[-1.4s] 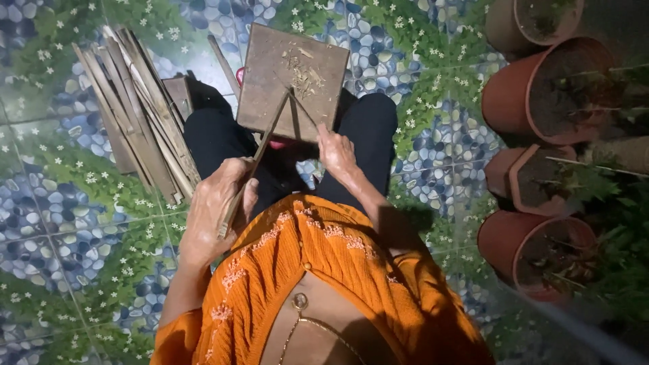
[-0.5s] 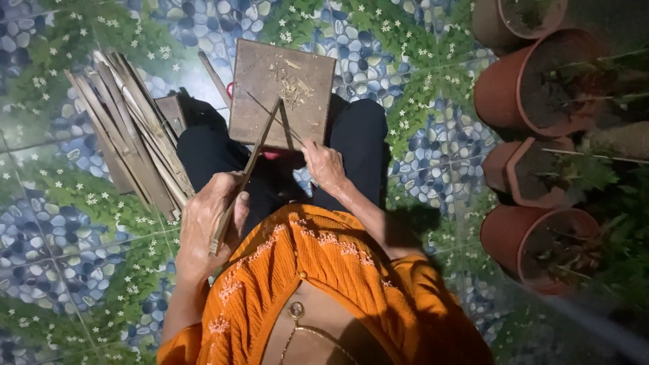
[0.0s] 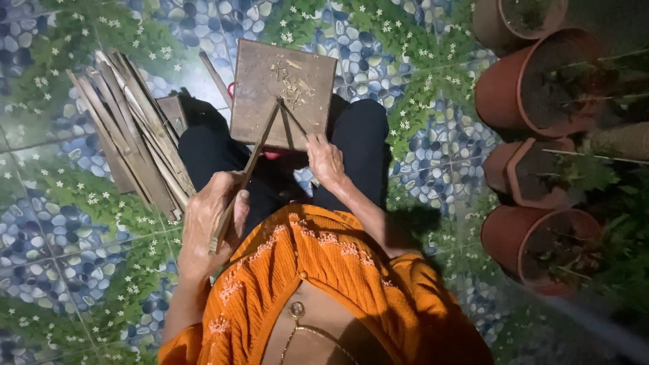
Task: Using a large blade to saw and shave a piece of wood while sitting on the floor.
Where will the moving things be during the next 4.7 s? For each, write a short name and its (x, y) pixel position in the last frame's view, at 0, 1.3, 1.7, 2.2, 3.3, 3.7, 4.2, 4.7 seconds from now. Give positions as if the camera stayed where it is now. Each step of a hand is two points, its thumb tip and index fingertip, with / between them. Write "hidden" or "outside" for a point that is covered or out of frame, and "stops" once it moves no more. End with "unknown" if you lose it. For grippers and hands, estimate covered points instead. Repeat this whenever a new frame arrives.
large knife: (294, 119) (280, 118) (281, 122) (275, 118) (285, 116) (296, 119) (289, 118) (290, 121)
left hand: (241, 191)/(245, 189) (236, 186)/(240, 181) (234, 187)/(241, 181) (231, 182)/(238, 175) (245, 181)/(246, 182) (247, 182)/(247, 186) (248, 181)/(245, 183) (252, 180)/(248, 179)

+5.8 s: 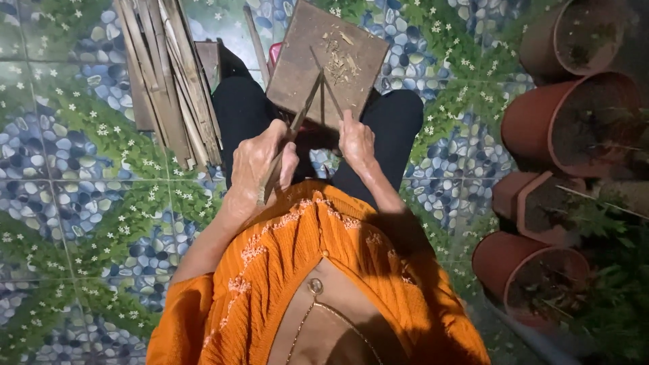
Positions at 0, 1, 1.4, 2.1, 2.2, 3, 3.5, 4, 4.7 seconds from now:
flat bamboo strip: (291, 136) (274, 127) (271, 123) (275, 125) (274, 126) (274, 125) (272, 125) (272, 124) (263, 121)
large knife: (329, 87) (316, 78) (281, 94) (300, 95) (320, 85) (324, 90) (324, 90) (285, 106) (284, 101)
left hand: (287, 146)/(284, 144) (265, 136)/(269, 134) (261, 131)/(265, 130) (266, 131)/(270, 132) (264, 131)/(268, 132) (264, 129)/(270, 130) (264, 132)/(267, 131) (263, 130)/(266, 130) (249, 123)/(256, 124)
right hand: (341, 122)/(345, 120) (327, 109)/(331, 98) (304, 126)/(306, 113) (317, 127)/(317, 122) (330, 121)/(332, 110) (335, 125)/(338, 116) (334, 125)/(339, 118) (306, 148)/(306, 137) (310, 141)/(311, 130)

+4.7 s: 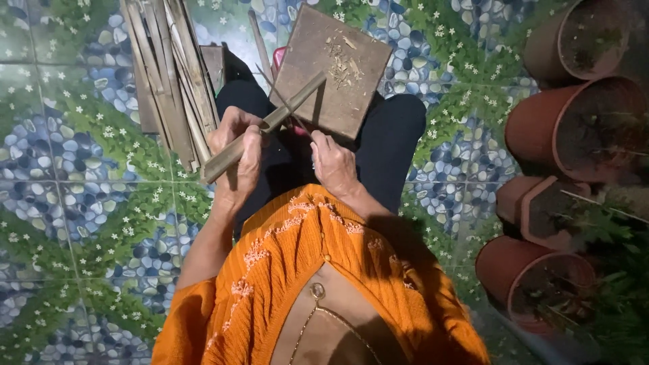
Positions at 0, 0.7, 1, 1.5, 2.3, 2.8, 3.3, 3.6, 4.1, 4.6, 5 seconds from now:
flat bamboo strip: (266, 126) (273, 131) (278, 136) (282, 137) (282, 137) (283, 137) (279, 142) (270, 142) stops
large knife: (287, 105) (295, 116) (335, 104) (339, 107) (288, 110) (304, 97) (331, 84) (292, 107) (294, 115) (305, 121) (303, 122)
left hand: (252, 128)/(258, 129) (270, 136)/(270, 135) (277, 150)/(278, 147) (284, 148)/(291, 145) (284, 148)/(289, 142) (287, 149)/(289, 144) (292, 159)/(286, 148) (275, 150)/(275, 147) (271, 147)/(272, 142) (263, 146)/(261, 140) (264, 149)/(266, 141)
right hand: (313, 145)/(313, 134) (325, 151)/(321, 141) (348, 145)/(351, 142) (353, 146)/(356, 141) (319, 146)/(316, 136) (325, 130)/(324, 120) (341, 115)/(345, 117) (316, 141)/(315, 130) (316, 152)/(314, 139) (324, 152)/(322, 145) (321, 151)/(320, 141)

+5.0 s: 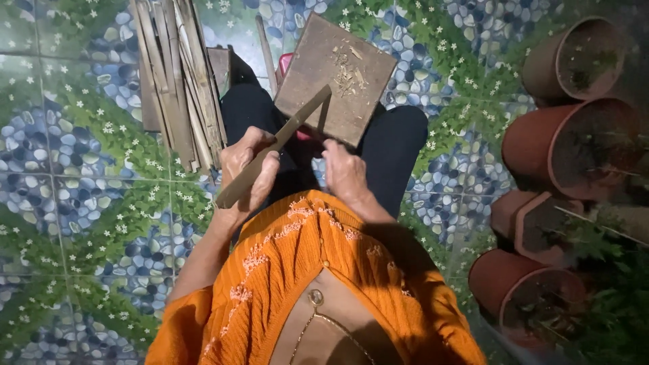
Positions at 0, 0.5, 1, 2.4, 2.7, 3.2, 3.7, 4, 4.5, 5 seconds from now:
flat bamboo strip: (275, 146) (281, 147) (279, 147) (299, 155) (299, 154) (293, 151) (289, 154) (284, 156) (280, 159) (279, 158)
large knife: (307, 128) (308, 123) (329, 106) (339, 121) (308, 121) (334, 116) (331, 114) (309, 130) (332, 115) (333, 122)
left hand: (271, 154)/(273, 145) (276, 153)/(277, 148) (274, 154)/(274, 146) (295, 165)/(295, 157) (297, 165)/(297, 152) (293, 162)/(292, 149) (287, 166)/(286, 156) (282, 169)/(280, 157) (277, 168)/(274, 159) (272, 169)/(271, 161)
right hand: (324, 157)/(323, 148) (321, 151)/(321, 140) (341, 146)/(343, 140) (349, 158)/(352, 152) (324, 162)/(324, 151) (343, 154)/(347, 148) (340, 142)/(343, 137) (326, 160)/(324, 153) (345, 150)/(349, 151) (348, 154)/(349, 151)

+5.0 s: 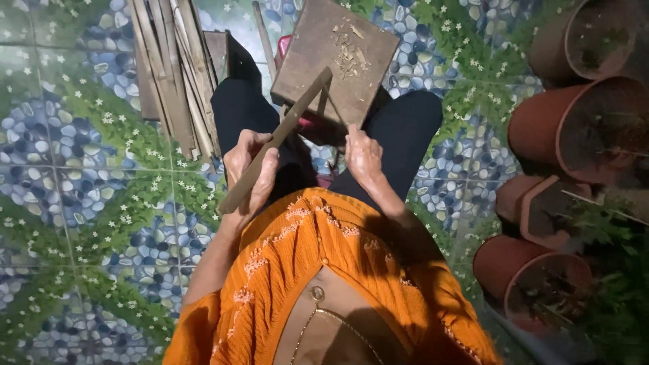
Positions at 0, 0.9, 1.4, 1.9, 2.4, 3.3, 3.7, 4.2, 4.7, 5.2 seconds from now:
flat bamboo strip: (277, 139) (280, 141) (278, 140) (274, 139) (273, 133) (278, 135) (283, 140) (282, 139) (293, 147) (291, 143)
large knife: (334, 104) (312, 111) (322, 106) (336, 106) (337, 98) (298, 114) (338, 85) (306, 112) (334, 81) (324, 102)
left hand: (270, 150)/(269, 142) (278, 149)/(275, 140) (274, 147)/(273, 138) (273, 146)/(269, 137) (271, 135)/(269, 127) (273, 141)/(274, 132) (286, 149)/(286, 137) (281, 148)/(283, 133) (297, 156)/(299, 146) (295, 151)/(297, 145)
right hand: (349, 138)/(351, 135) (330, 149)/(328, 137) (339, 145)/(337, 137) (348, 140)/(348, 137) (345, 136)/(348, 132) (323, 149)/(320, 135) (351, 123)/(352, 115) (329, 146)/(325, 134) (354, 115)/(356, 115) (341, 133)/(342, 128)

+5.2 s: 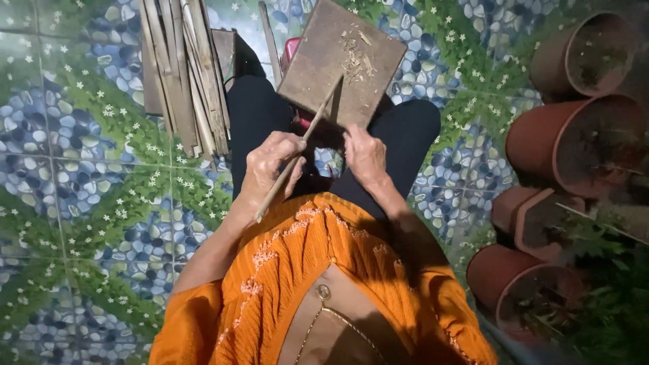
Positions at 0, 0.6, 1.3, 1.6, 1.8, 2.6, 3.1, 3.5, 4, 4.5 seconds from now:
flat bamboo strip: (300, 146) (291, 137) (289, 131) (283, 127) (283, 132) (293, 133) (316, 134) (316, 134) (313, 131) (307, 134)
large knife: (330, 106) (308, 104) (327, 84) (318, 100) (340, 87) (323, 99) (327, 88) (337, 92) (321, 97) (331, 95)
left hand: (304, 154)/(306, 148) (298, 136)/(296, 133) (296, 132)/(294, 129) (291, 130)/(290, 129) (293, 134)/(290, 133) (297, 135)/(297, 133) (327, 132)/(325, 132) (327, 134)/(322, 132) (320, 130)/(316, 134) (319, 133)/(313, 136)
right hand: (345, 137)/(346, 132) (329, 136)/(326, 128) (336, 128)/(340, 124) (331, 134)/(331, 125) (351, 126)/(354, 123) (337, 135)/(339, 129) (342, 132)/(343, 121) (350, 134)/(353, 127) (340, 132)/(338, 122) (340, 134)/(341, 126)

